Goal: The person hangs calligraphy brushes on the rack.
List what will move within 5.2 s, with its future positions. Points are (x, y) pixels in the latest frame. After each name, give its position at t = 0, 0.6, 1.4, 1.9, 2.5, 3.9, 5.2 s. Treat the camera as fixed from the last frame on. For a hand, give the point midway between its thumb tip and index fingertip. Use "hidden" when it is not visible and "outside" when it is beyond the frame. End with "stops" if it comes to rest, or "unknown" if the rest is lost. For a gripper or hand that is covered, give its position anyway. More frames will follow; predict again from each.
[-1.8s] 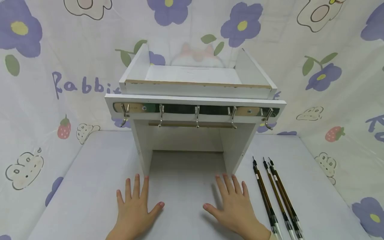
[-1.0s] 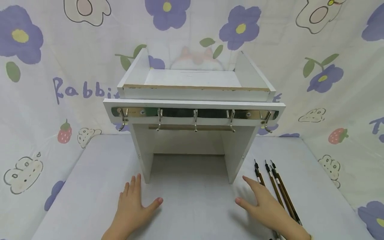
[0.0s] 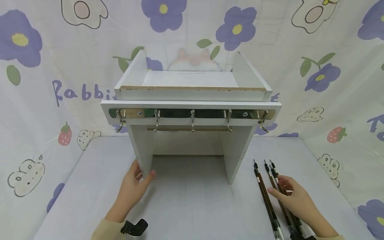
dark brown calligraphy brush: (286, 195) (286, 195) (285, 195) (285, 195) (288, 193) (285, 166) (272, 171)
left hand: (156, 159) (154, 151) stops
right hand: (269, 176) (280, 178) (279, 180) (278, 181) (280, 181) (276, 159) (266, 168)

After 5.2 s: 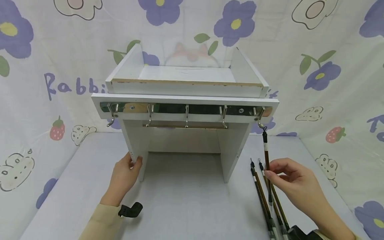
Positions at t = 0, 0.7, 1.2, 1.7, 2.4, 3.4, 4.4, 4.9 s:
dark brown calligraphy brush: (268, 169) (266, 169) (260, 167) (251, 160) (245, 155) stops
right hand: (263, 167) (262, 167) (255, 163) (248, 158) (249, 158) (266, 166) (272, 176) (272, 183)

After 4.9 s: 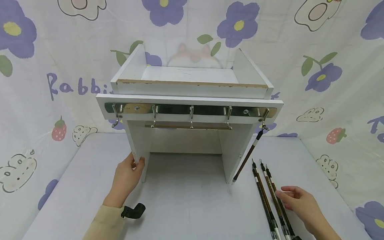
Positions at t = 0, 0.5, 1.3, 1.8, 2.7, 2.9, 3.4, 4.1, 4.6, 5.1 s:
brown calligraphy brush with gold lettering: (279, 201) (277, 200) (278, 200) (285, 198) (287, 180) (287, 178) (286, 178) (272, 179) (263, 177) (254, 176)
right hand: (274, 183) (272, 188) (272, 190) (277, 187) (278, 171) (278, 170) (278, 170) (265, 172) (256, 170) (248, 170)

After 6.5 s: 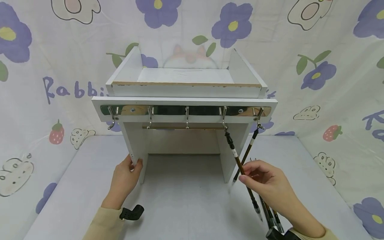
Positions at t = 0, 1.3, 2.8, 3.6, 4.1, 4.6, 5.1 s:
brown calligraphy brush with gold lettering: (242, 173) (241, 170) (216, 162) (216, 158) stops
right hand: (240, 169) (238, 167) (216, 161) (219, 162) (237, 169) (260, 173) (265, 176)

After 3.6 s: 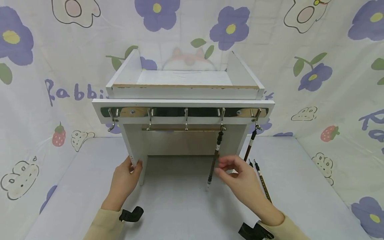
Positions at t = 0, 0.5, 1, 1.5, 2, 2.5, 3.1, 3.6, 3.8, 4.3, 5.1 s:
light brown calligraphy brush: (265, 189) (265, 189) (265, 189) (265, 189) (265, 189) (265, 189) (267, 194) (267, 194) (268, 192) (273, 187) (274, 177)
right hand: (218, 162) (236, 170) (259, 173) (264, 176) (265, 180) (266, 184) (264, 186) (263, 186) (264, 186) (268, 183) (268, 170)

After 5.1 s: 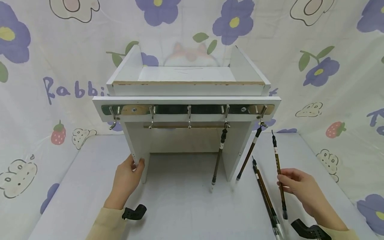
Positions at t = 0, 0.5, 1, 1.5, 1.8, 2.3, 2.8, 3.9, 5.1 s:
light brown calligraphy brush: (280, 175) (283, 168) (283, 165) (284, 162) (279, 165) (267, 168) (253, 167) (233, 166) (218, 164)
right hand: (272, 168) (276, 162) (275, 161) (277, 160) (274, 163) (263, 167) (250, 167) (234, 166) (220, 165)

